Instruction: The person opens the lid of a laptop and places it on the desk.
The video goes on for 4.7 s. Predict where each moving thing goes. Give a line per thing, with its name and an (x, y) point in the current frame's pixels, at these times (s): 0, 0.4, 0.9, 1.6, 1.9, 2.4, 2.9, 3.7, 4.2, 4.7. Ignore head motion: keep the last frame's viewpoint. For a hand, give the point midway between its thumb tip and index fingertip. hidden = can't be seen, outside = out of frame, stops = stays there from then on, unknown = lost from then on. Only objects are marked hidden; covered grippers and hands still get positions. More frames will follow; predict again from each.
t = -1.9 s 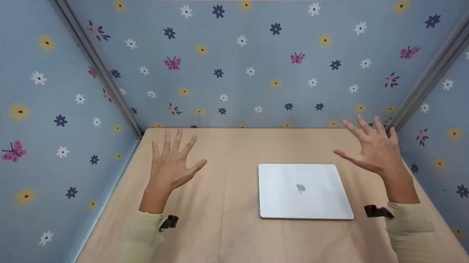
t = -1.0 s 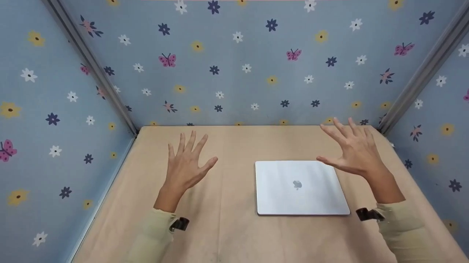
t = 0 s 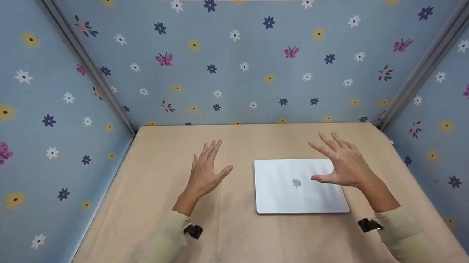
left hand: (221, 151) (230, 161) (243, 179) (252, 193) (254, 196) stops
right hand: (305, 157) (300, 166) (297, 177) (294, 187) (293, 192) (292, 198) stops

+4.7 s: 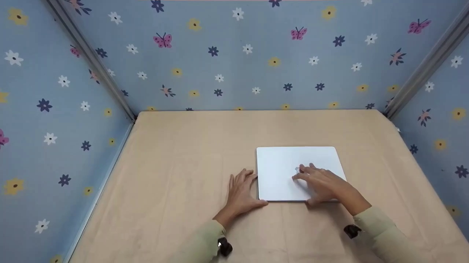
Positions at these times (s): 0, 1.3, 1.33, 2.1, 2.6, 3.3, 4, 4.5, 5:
right hand: (295, 187) (296, 185) (296, 184) (297, 183) (297, 181) (300, 176) (303, 168) (306, 155) (309, 144)

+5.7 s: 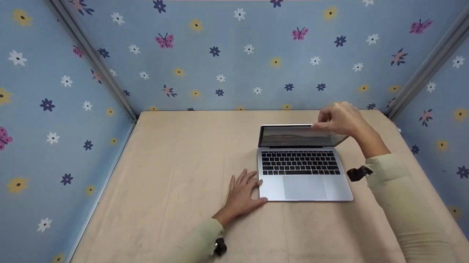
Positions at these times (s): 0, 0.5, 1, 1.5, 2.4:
silver laptop: (303, 161) (302, 157) (302, 155) (302, 151) (301, 150)
right hand: (311, 125) (311, 112) (308, 107) (301, 107) (298, 101)

